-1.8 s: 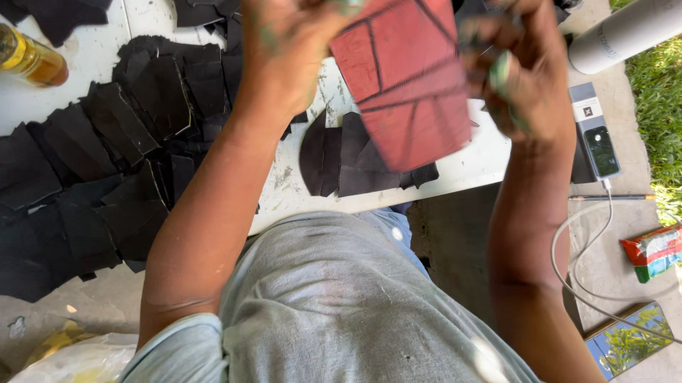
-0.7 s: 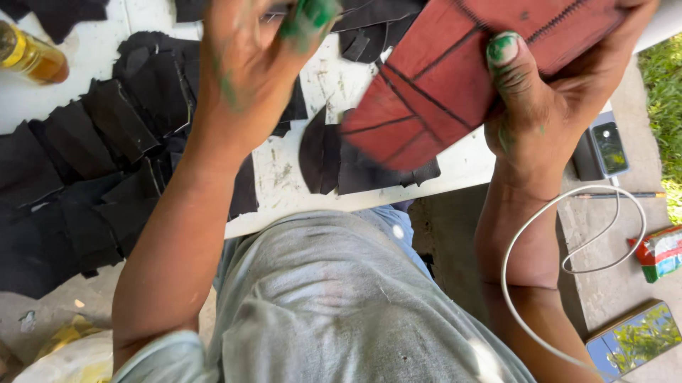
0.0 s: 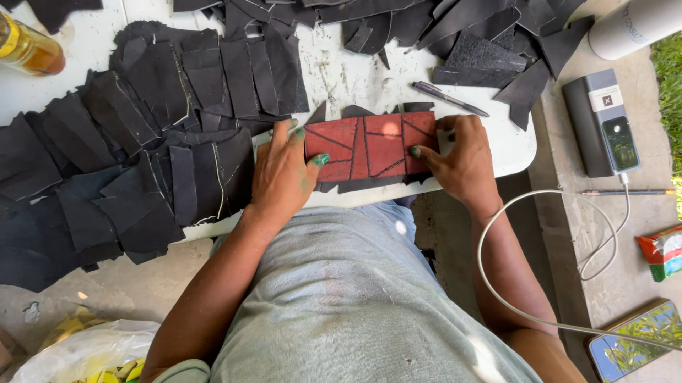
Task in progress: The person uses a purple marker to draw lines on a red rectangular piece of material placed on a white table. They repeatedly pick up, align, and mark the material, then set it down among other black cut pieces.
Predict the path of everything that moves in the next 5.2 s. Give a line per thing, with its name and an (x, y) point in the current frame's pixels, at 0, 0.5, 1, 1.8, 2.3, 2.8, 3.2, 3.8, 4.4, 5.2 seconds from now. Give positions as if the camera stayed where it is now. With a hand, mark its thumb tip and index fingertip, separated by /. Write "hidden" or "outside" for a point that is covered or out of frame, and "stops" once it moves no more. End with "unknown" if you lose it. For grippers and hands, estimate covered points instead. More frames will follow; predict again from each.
red patchwork rectangle with black lines: (368, 147) (372, 125) (378, 130) (371, 130) (364, 134) (376, 135) stops
black leather patchwork panel: (368, 183) (373, 171) (374, 170) (368, 167) (363, 171) (368, 96) stops
left hand: (321, 159)/(296, 130) (313, 130)/(302, 101) (321, 131)/(322, 111) (310, 137)/(317, 112) (308, 135)/(313, 112) (313, 133)/(319, 112) (307, 131)/(306, 101) (310, 128)/(314, 108) (312, 131)/(311, 107) (314, 126)/(317, 112)
right hand: (418, 150)/(441, 126) (438, 123)/(428, 115) (430, 144)/(427, 108) (433, 141)/(427, 110) (426, 135)/(421, 106) (433, 133)/(429, 105) (428, 136)/(427, 106) (432, 129)/(446, 82) (429, 133)/(434, 97) (435, 121)/(434, 91)

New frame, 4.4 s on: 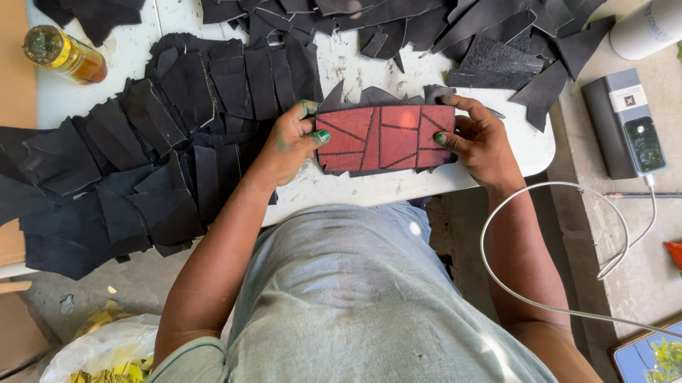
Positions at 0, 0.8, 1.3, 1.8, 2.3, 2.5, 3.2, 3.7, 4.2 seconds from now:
left hand: (326, 136)/(326, 113) (328, 131)/(332, 118) (331, 138)/(332, 120) (326, 132)/(328, 117) (327, 136)/(320, 99) (330, 135)/(317, 84) (326, 131)/(323, 98) (321, 130)/(321, 98) (329, 133)/(323, 104)

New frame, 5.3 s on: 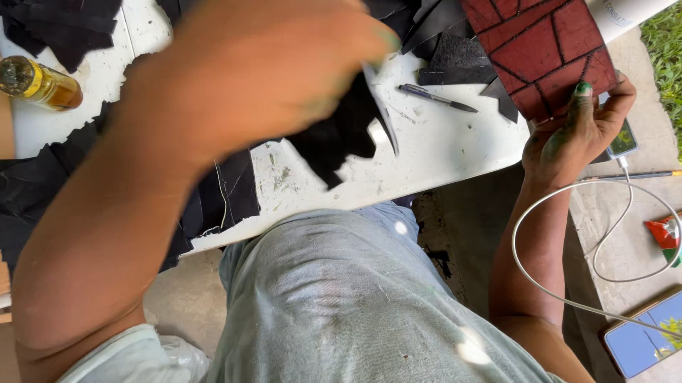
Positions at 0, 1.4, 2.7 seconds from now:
red patchwork rectangle with black lines: (538, 40) (363, 154) (361, 147)
black leather patchwork panel: (341, 122) (362, 117) (355, 111)
left hand: (332, 82)/(357, 74) (302, 149)/(297, 120) (308, 149)/(299, 125)
right hand: (581, 88)/(599, 84) (420, 146)/(423, 146) (397, 149)/(414, 114)

